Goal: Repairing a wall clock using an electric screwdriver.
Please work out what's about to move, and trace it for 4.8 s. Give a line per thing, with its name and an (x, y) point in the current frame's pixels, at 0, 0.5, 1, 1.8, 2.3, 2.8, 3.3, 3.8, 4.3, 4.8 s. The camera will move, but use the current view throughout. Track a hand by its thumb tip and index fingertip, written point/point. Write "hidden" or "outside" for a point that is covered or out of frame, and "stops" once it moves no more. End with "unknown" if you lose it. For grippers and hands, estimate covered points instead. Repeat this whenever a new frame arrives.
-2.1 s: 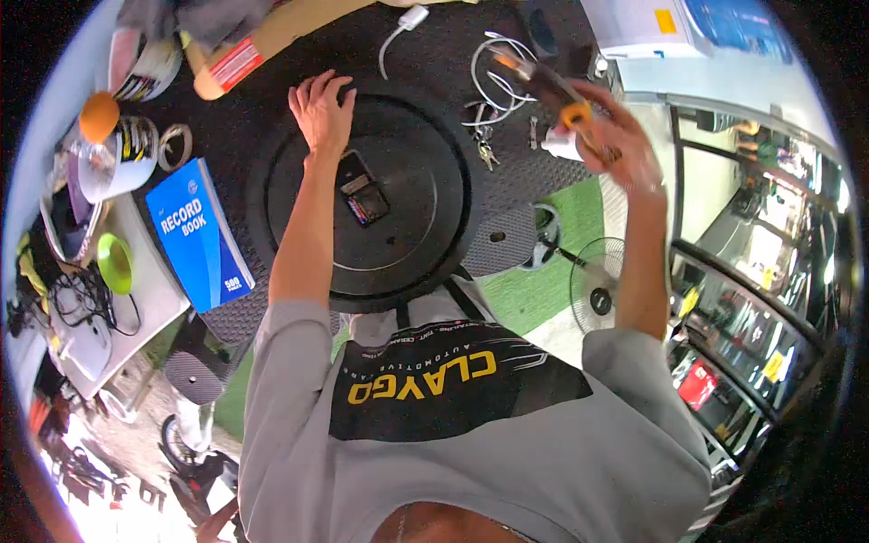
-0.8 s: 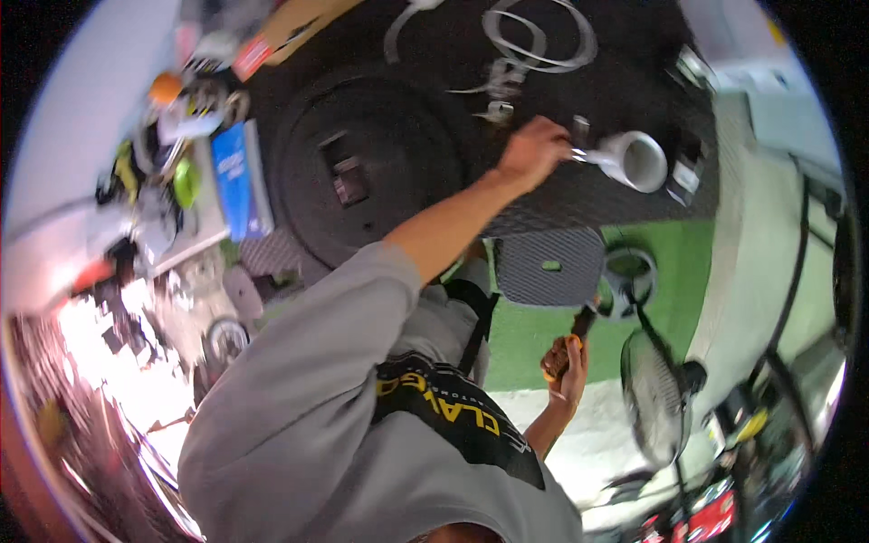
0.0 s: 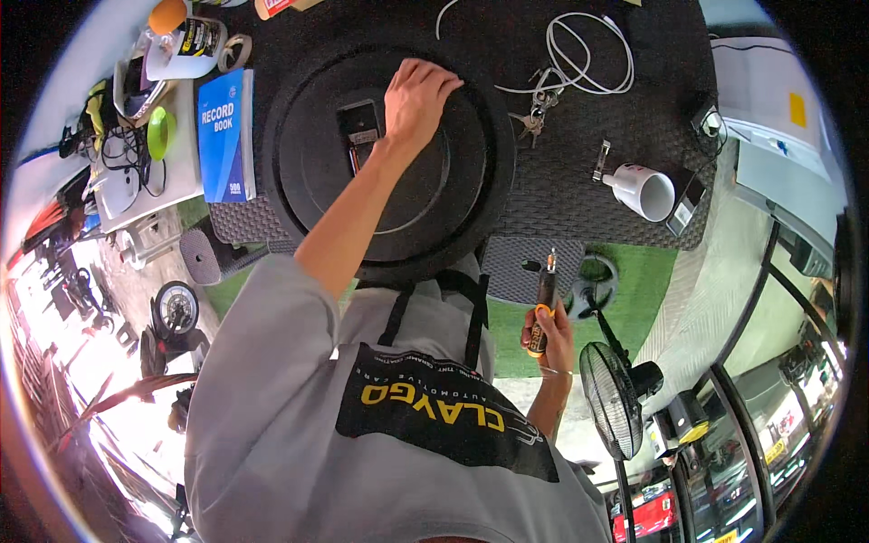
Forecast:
black and orange electric screwdriver: (543, 305) (550, 311) (559, 309) (547, 305) (549, 315) (546, 318) (475, 253) (452, 241) (531, 138) (576, 149)
round black wall clock: (390, 163) (384, 153) (389, 148) (388, 160) (388, 166) (384, 160) (377, 161) (351, 156) stops
bunch of keys: (539, 109) (539, 109) (539, 109) (539, 109) (539, 109) (539, 109) (539, 109) (539, 109) (547, 89) (578, 102)
left hand: (453, 86)/(452, 80) (460, 61)/(462, 58) (468, 58)/(466, 55) (460, 68)/(459, 62) (465, 61)/(463, 52) (460, 58)/(457, 53) (452, 57)/(451, 50) (417, 55)/(418, 48) (420, 58)/(420, 50) (412, 57)/(414, 49)
right hand: (542, 312)/(540, 301) (549, 315)/(546, 304) (557, 311)/(554, 305) (547, 311)/(545, 305) (548, 317)/(546, 309) (544, 322)/(544, 314) (469, 255)/(473, 237) (444, 245)/(449, 228) (510, 144)/(531, 131) (563, 141)/(569, 141)

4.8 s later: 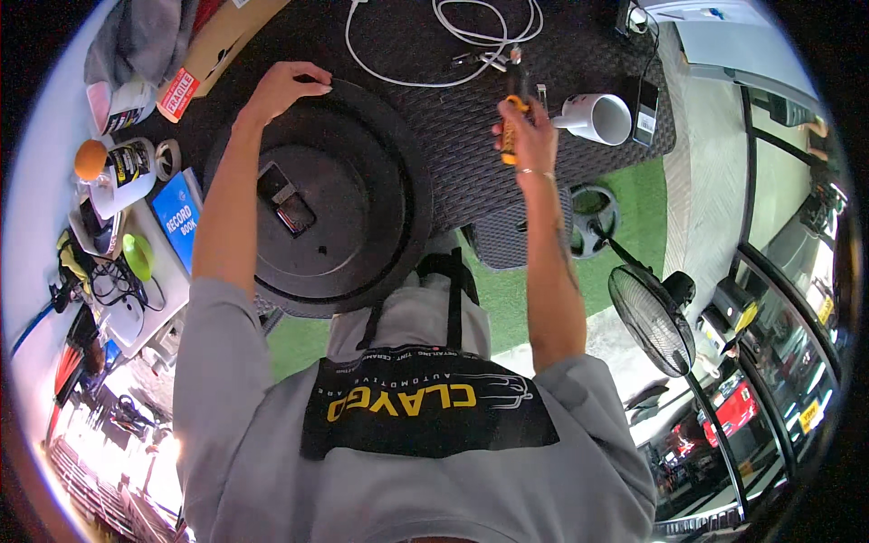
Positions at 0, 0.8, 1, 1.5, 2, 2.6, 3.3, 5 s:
black and orange electric screwdriver: (515, 106) (467, 146) (448, 130) (388, 95) (385, 93) (363, 73) (332, 64) (378, 60)
round black wall clock: (316, 204) (322, 203) (318, 201) (319, 196) (321, 194) (325, 192) (331, 187) (342, 181)
left hand: (323, 90)/(322, 80) (338, 86)/(338, 76) (335, 87)/(336, 77) (347, 88)/(349, 80) (353, 87)/(355, 79) (358, 85)/(359, 78) (370, 85)/(370, 73) (382, 83)/(380, 71)
right hand: (498, 104)/(505, 100) (453, 157)/(468, 132) (437, 146)/(452, 113) (399, 112)/(387, 79) (400, 107)/(385, 78) (380, 70)/(353, 50) (323, 57)/(336, 31) (376, 65)/(398, 54)

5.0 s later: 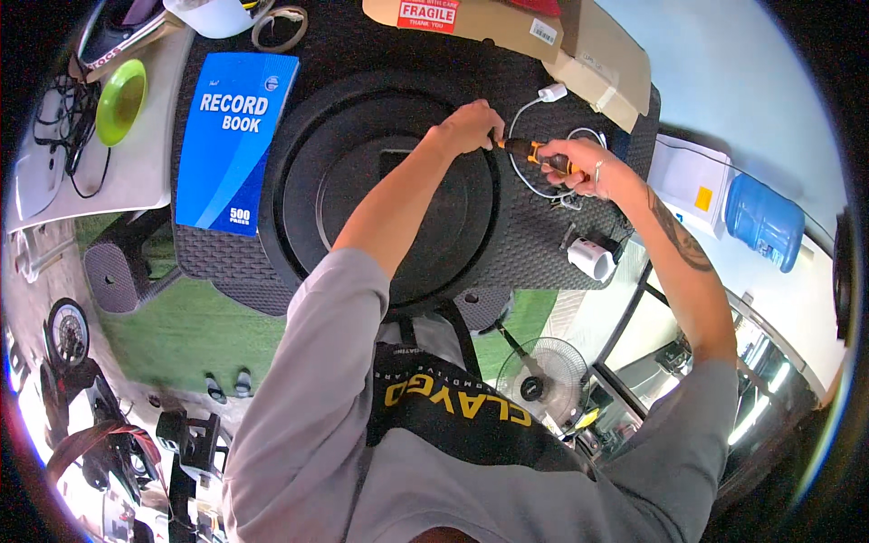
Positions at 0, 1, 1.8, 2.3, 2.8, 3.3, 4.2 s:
black and orange electric screwdriver: (538, 153) (549, 155) (536, 141) (529, 141) (535, 137) (534, 136) (541, 143)
left hand: (486, 148)/(493, 139) (510, 145)/(513, 139) (484, 140)/(492, 124) (486, 138)/(492, 126) (489, 142)/(494, 127) (492, 143)/(498, 132) (493, 143)/(506, 129)
right hand: (540, 159)/(549, 161) (553, 162)/(559, 143) (541, 139)/(542, 139) (535, 142)/(536, 138) (539, 143)/(545, 140) (545, 138)/(549, 135) (551, 154)/(553, 135)

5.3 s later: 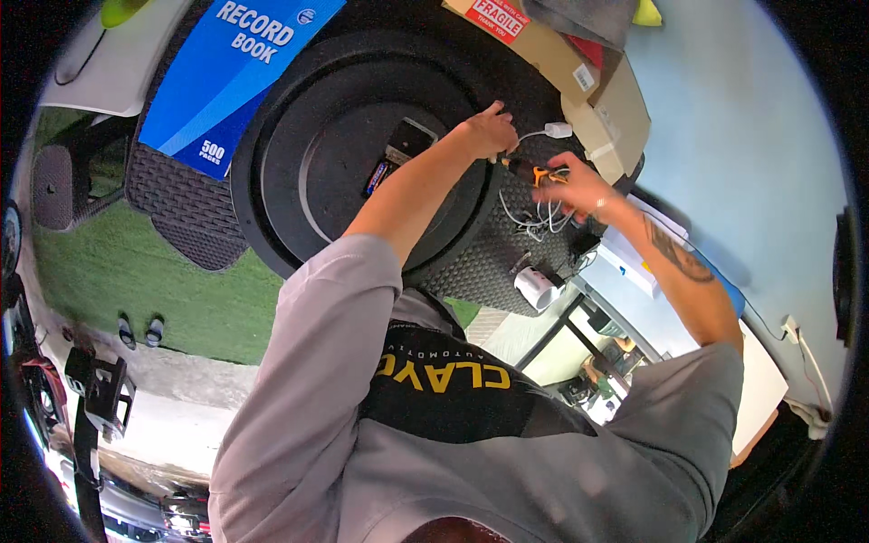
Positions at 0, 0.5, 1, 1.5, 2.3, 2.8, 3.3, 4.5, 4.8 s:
black and orange electric screwdriver: (540, 174) (544, 170) (538, 172) (534, 174) (542, 171) (539, 183) (549, 212) (412, 373) (436, 363)
round black wall clock: (364, 166) (360, 166) (371, 157) (375, 157) (374, 162) (383, 157) (391, 153) (428, 181) (428, 181)
left hand: (488, 161)/(503, 152) (489, 163)/(505, 153) (484, 163)/(504, 150) (489, 160)/(502, 147) (490, 170)/(503, 156) (492, 168)/(505, 158) (493, 163)/(501, 153) (486, 256)/(489, 252) (435, 293)/(437, 287)
right hand: (550, 186)/(551, 171) (549, 165)/(551, 174) (552, 176)/(552, 166) (553, 196)/(544, 170) (553, 181)/(552, 178) (547, 200)/(547, 179) (561, 219)/(551, 216) (414, 383)/(408, 368) (439, 372)/(436, 356)

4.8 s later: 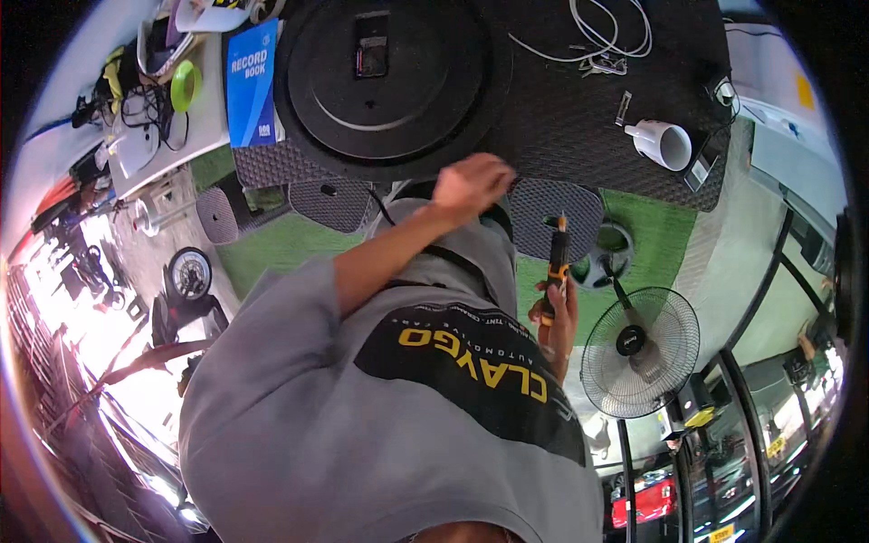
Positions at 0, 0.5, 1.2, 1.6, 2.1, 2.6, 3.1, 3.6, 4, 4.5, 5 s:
black and orange electric screwdriver: (555, 276) (533, 249) (534, 252) (530, 251) (529, 251) (534, 245) (535, 241) (532, 230) (511, 214) (448, 194) (449, 189)
round black wall clock: (387, 65) (377, 83) (372, 82) (372, 84) (376, 80) (378, 80) (379, 80) (379, 77) (374, 83) (376, 84) (386, 78)
left hand: (508, 177)/(506, 168) (395, 169)/(392, 163) (414, 179)/(417, 168) (415, 179)/(414, 168) (414, 177)/(416, 167) (416, 175)/(417, 164) (418, 167)/(412, 163) (416, 167)/(410, 163) (417, 167)/(411, 162) (426, 176)/(413, 175) (439, 160)/(429, 166)
right hand: (556, 286)/(559, 269) (534, 264)/(538, 246) (533, 265)/(542, 249) (530, 267)/(537, 250) (526, 268)/(535, 253) (531, 263)/(540, 247) (534, 257)/(541, 241) (532, 248)/(541, 229) (510, 238)/(521, 211) (458, 210)/(455, 180) (456, 204)/(454, 175)

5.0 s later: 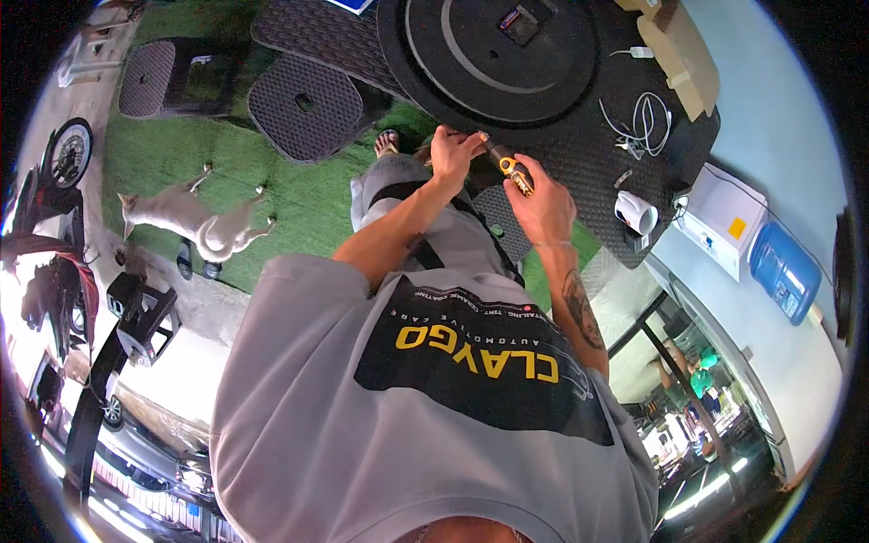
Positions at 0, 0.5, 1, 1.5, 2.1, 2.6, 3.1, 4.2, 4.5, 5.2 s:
black and orange electric screwdriver: (509, 166) (506, 166) (506, 163) (511, 139) (506, 133) (508, 134) (508, 128) (519, 131) (526, 132) (541, 134)
round black wall clock: (498, 41) (496, 40) (498, 39) (497, 42) (501, 40) (503, 36) (505, 38) (513, 34) (541, 34) (509, 28)
left hand: (479, 133)/(460, 132) (476, 132)/(459, 133) (475, 132)/(459, 132) (479, 131)/(462, 131) (485, 130)/(469, 129) (488, 130)/(470, 123) (490, 132)/(477, 128) (498, 127)/(488, 115) (505, 115)/(502, 115) (479, 100)/(474, 106)
right hand: (510, 181)/(520, 157) (507, 181)/(517, 155) (508, 180)/(518, 156) (519, 157)/(525, 126) (506, 133)/(524, 118) (518, 134)/(537, 115) (510, 140)/(534, 119) (524, 141)/(548, 124) (528, 144)/(522, 113) (502, 112)/(514, 128)

